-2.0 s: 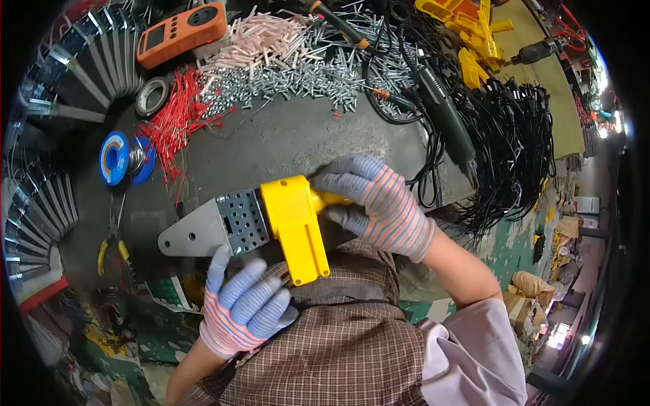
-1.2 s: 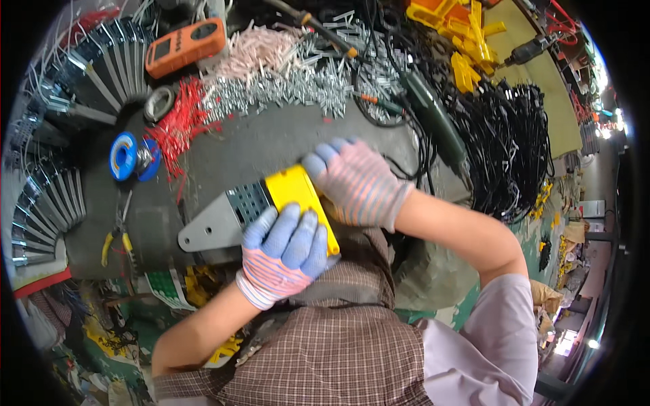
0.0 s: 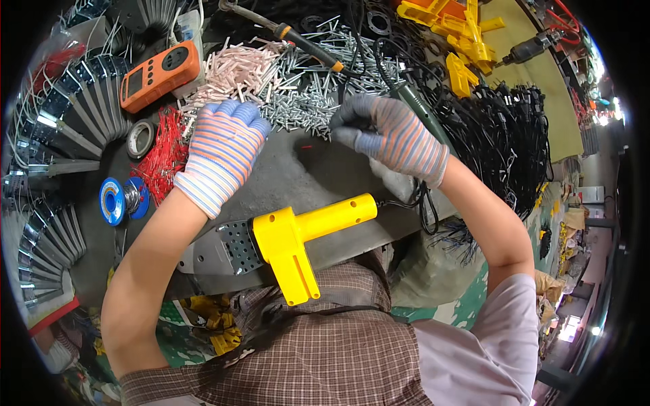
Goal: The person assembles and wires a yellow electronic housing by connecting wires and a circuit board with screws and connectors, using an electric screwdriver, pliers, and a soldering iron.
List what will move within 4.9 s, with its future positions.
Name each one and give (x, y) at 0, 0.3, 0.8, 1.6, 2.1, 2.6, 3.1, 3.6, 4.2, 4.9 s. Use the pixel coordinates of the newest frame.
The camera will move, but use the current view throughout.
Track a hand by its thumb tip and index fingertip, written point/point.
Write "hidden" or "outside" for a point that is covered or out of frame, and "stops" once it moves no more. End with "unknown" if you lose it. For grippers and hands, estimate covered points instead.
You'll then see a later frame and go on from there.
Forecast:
yellow pipe welder with metal plate and cord: (279, 239) (279, 239) (279, 239) (289, 229) (280, 238) (283, 235) (281, 235) (293, 265) (312, 224) (304, 234)
left hand: (255, 140)/(259, 126) (276, 146)/(275, 140) (246, 185)/(251, 169) (297, 309)/(297, 298) (315, 296)/(304, 285) (256, 174)/(263, 155) (259, 125)/(259, 120) (347, 211)/(350, 195) (326, 231)/(328, 199) (313, 213)/(306, 176)
right hand: (342, 140)/(337, 130) (334, 148)/(329, 142) (325, 148)/(327, 136) (325, 294)/(329, 277) (273, 235)/(278, 213) (299, 126)/(296, 118) (364, 237)/(374, 222) (362, 239)/(361, 228) (382, 127)/(385, 115) (376, 138)/(374, 122)

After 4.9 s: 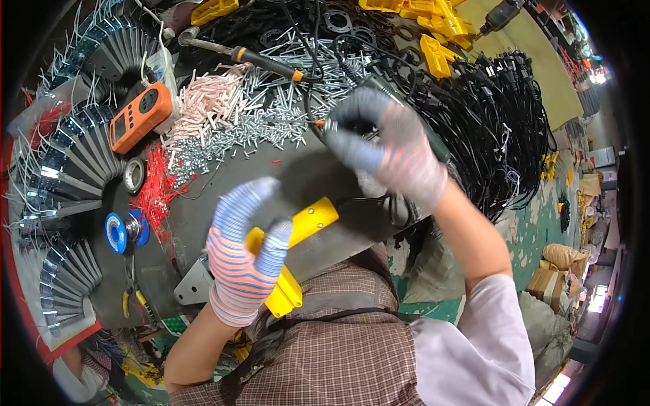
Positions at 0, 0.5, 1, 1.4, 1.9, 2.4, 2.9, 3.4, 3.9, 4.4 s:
yellow pipe welder with metal plate and cord: (274, 244) (274, 244) (266, 260) (266, 260) (275, 275) (285, 250) (281, 241) stops
dark green electric screwdriver: (427, 132) (427, 132) (427, 132) (427, 132) (427, 132) (399, 117) (492, 91) (424, 164) (436, 170) (439, 261)
long silver screw: hidden (303, 258) (284, 259) (285, 256) hidden hidden hidden hidden hidden hidden
left hand: (282, 223)/(269, 189) (235, 209)/(237, 192) (268, 230)/(293, 220) (274, 219)/(287, 212) (293, 234)/(286, 225) (304, 251)/(291, 224) (314, 241)/(308, 204) (320, 242)/(309, 211) (316, 236)/(308, 207) (318, 235)/(311, 199)
right hand: (334, 140)/(333, 124) (316, 263)/(319, 243) (303, 266)/(304, 251) (305, 257)/(306, 245) (306, 250)/(305, 246) (416, 144)/(416, 115) (487, 98)/(453, 62) (335, 213)/(349, 161) (329, 215)/(331, 178) (338, 274)/(366, 211)

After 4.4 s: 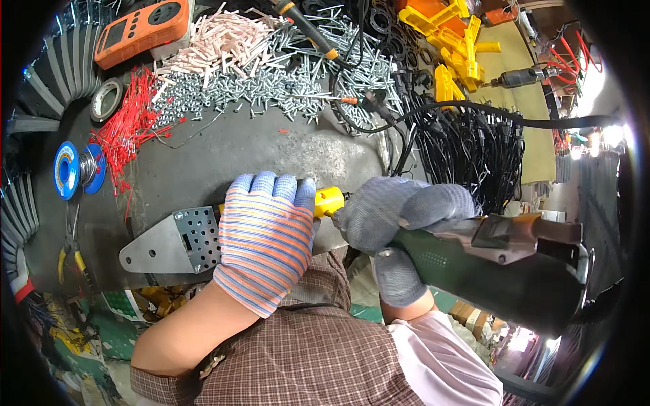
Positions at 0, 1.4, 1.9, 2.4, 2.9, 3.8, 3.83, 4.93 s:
yellow pipe welder with metal plate and cord: (264, 223) (264, 217) (259, 181) (261, 183) (271, 183) (261, 224) (261, 223) (245, 231)
dark green electric screwdriver: (477, 266) (172, 259) outside (402, 377) outside (432, 219) (427, 217) (413, 210)
left hand: (301, 222)/(304, 182) (277, 277)/(276, 265) (272, 262)/(269, 216) (228, 214)/(210, 161) (238, 217)/(220, 160) (251, 265)/(221, 204) (250, 264)/(221, 204) (239, 267)/(220, 206)
right hand: (394, 272)/(410, 212) (239, 258)/(299, 99) (357, 399)/(425, 297) (315, 301)/(367, 210) (291, 360)/(277, 319) (499, 187)/(464, 142) (493, 187)/(461, 145) (466, 187)/(443, 161)

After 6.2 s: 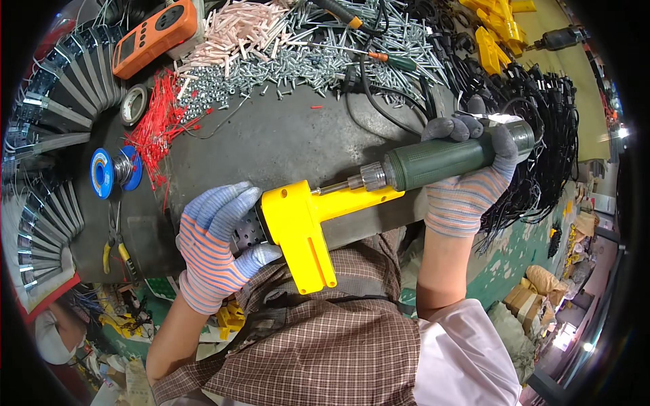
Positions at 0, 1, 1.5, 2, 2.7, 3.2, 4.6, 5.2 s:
yellow pipe welder with metal plate and cord: (290, 215) (295, 215) (317, 214) (313, 212) (313, 212) (314, 209) (318, 209) (315, 204)
dark green electric screwdriver: (447, 159) (449, 157) (450, 157) (452, 160) (455, 162) (459, 162) (461, 170) (459, 165)
left hand: (281, 251)/(256, 194) (281, 253)/(260, 194) (296, 253)/(274, 192) (233, 99)/(227, 87) (220, 116)/(226, 103) (262, 212)/(253, 206) (274, 208)/(269, 199) (276, 206)/(270, 193)
right hand: (503, 133)/(479, 102) (496, 127)/(480, 113) (495, 129)/(475, 107) (499, 135)/(480, 115) (503, 136)/(480, 114) (509, 139)/(490, 118) (508, 151)/(493, 130) (510, 147)/(494, 124)

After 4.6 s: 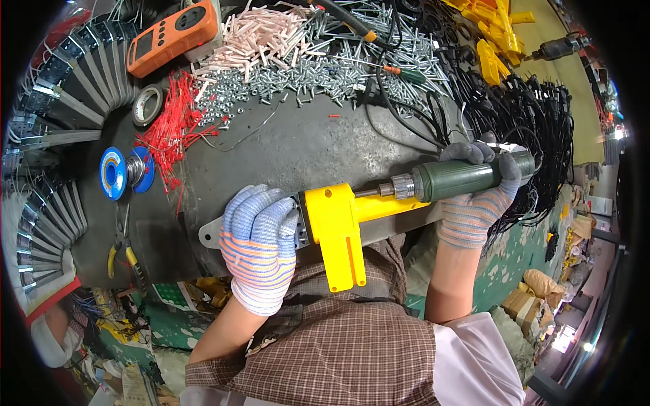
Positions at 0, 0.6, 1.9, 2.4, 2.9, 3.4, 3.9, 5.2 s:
yellow pipe welder with metal plate and cord: (330, 214) (327, 210) (317, 208) (321, 204) stops
dark green electric screwdriver: (465, 177) (464, 172) (466, 201) stops
left hand: (292, 213)/(288, 204) (293, 211)/(289, 198) (236, 113)/(229, 102) (286, 242)/(286, 241) (292, 241)/(288, 241) (296, 239)/(291, 236) (296, 241)/(292, 229) (293, 238)/(284, 232)
right hand: (509, 159)/(494, 139) (510, 155)/(495, 134) (511, 183)/(492, 152) (512, 175)/(490, 148) (512, 179)/(491, 150) (511, 187)/(495, 163) (513, 184)/(491, 152) (512, 180)/(492, 150)

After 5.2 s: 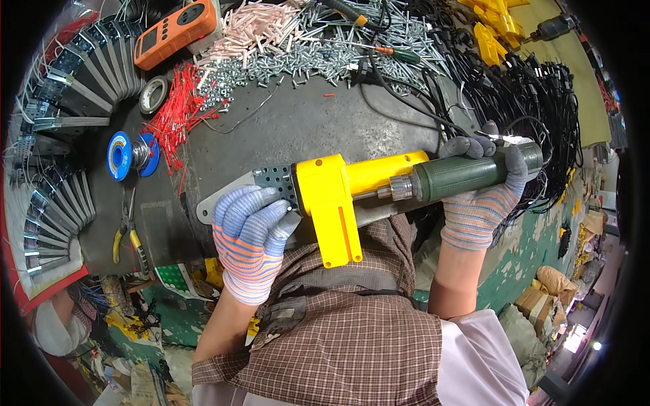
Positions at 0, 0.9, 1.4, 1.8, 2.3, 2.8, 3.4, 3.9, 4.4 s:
yellow pipe welder with metal plate and cord: (323, 187) (322, 187) (325, 187) (320, 188) (193, 245) (200, 265) (252, 210) stops
dark green electric screwdriver: (465, 174) (466, 177) (469, 179) (499, 129) (475, 80) (484, 99) hidden hidden hidden
left hand: (291, 217)/(281, 209) (292, 220)/(286, 211) (294, 218)/(292, 205) (291, 233)/(287, 173) (199, 267)/(141, 229) (203, 270)/(184, 230) (266, 258)/(244, 234) (170, 300)/(165, 288) (183, 280)/(187, 277)
right hand: (515, 151)/(492, 123) (514, 156)/(495, 135) (517, 158)/(499, 134) (521, 100)/(500, 88) (442, 118)/(452, 90) (284, 44)/(283, 33) outside (198, 6)/outside outside

